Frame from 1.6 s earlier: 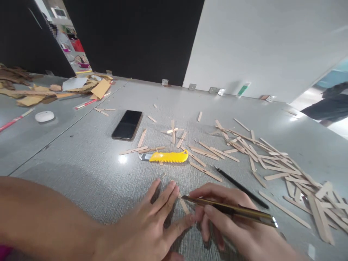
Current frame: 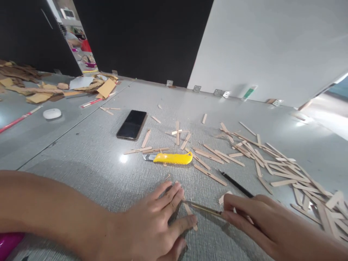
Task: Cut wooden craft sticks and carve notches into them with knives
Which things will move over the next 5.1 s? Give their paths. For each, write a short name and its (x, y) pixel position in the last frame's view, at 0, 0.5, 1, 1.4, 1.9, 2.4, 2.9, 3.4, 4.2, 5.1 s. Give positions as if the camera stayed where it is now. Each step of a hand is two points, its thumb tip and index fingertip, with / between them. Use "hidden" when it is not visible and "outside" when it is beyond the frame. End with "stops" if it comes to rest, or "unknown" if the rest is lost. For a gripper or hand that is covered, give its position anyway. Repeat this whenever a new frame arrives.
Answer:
slim gold craft knife: (219, 213) (231, 191) (215, 197) (205, 195) (203, 195) (203, 196) (203, 196) (203, 195) (223, 186) (232, 212)
notched wooden craft stick: (189, 212) (184, 221) (185, 214) (183, 209) (182, 206) (184, 211) (184, 209) (181, 210) (147, 205) (194, 220)
left hand: (187, 238)/(194, 214) (184, 207)/(180, 207) (173, 206)/(180, 213) (169, 205)/(175, 210) (166, 202)/(174, 208) (161, 204)/(170, 208) (165, 204)/(174, 205) (173, 190)/(171, 199) (170, 236)/(174, 231) outside/(208, 238)
right hand: (222, 214)/(225, 223) (236, 196)/(224, 193) (200, 202)/(209, 205) (193, 213)/(203, 206) (193, 215)/(202, 207) (195, 217)/(203, 206) (194, 215)/(203, 206) (197, 209)/(205, 206) (229, 192)/(217, 180) (230, 210)/(210, 200)

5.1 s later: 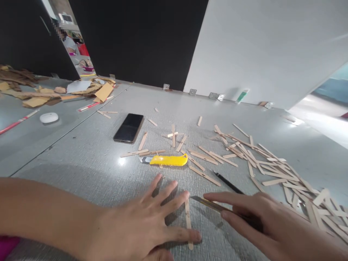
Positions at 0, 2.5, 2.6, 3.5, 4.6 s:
left hand: outside/(202, 236) (183, 252)/(203, 229) (183, 251)/(203, 228) (178, 257)/(207, 235) outside/(205, 235)

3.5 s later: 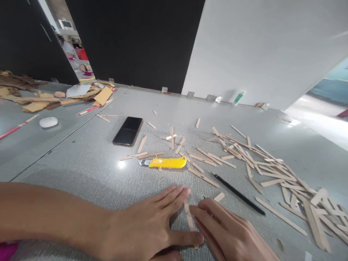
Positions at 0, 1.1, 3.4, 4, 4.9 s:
left hand: (178, 260)/(207, 237) outside/(204, 238) (182, 258)/(197, 242) stops

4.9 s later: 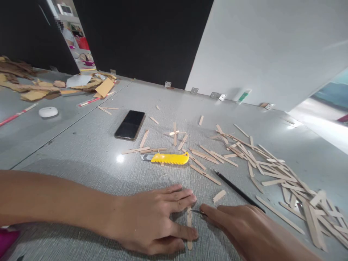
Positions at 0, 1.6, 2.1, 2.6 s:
slim gold craft knife: (200, 212) (199, 209) (242, 229) (199, 213)
right hand: (228, 223)/(202, 222) (215, 205)/(214, 219) (230, 231)/(208, 224) (211, 211)/(212, 227)

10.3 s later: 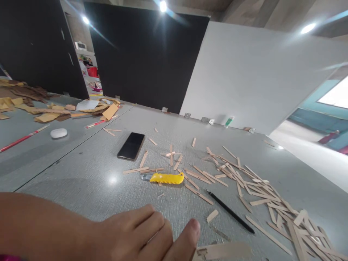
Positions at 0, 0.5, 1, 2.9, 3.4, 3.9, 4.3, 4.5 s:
slim gold craft knife: hidden hidden (244, 241) (192, 204) stops
yellow utility knife: (163, 178) (163, 178) (163, 178) hidden hidden (213, 247) (212, 248) (215, 250)
notched wooden craft stick: (220, 252) (201, 253) (175, 247) (182, 238) (183, 240) stops
left hand: outside/(203, 231) outside/(190, 260) (170, 221)/(170, 225) outside/(196, 253) outside/(197, 252) outside/(198, 245) outside/(194, 241) outside/(193, 241)

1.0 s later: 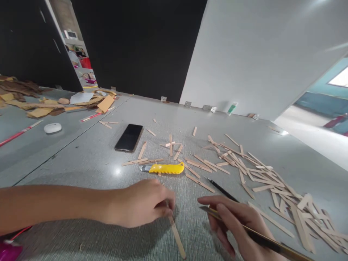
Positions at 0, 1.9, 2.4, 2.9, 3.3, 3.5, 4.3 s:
slim gold craft knife: (251, 233) (193, 194) stops
yellow utility knife: (163, 169) hidden hidden (216, 238) (215, 240) (218, 242) (226, 234)
notched wooden craft stick: (176, 235) (184, 226) (185, 228) (185, 229) (185, 230) (185, 230) (185, 226)
left hand: (171, 211)/(171, 214) outside/(198, 240) outside/(199, 239) outside/(200, 233) outside/(196, 229) outside/(195, 229) (172, 256)/(200, 236)

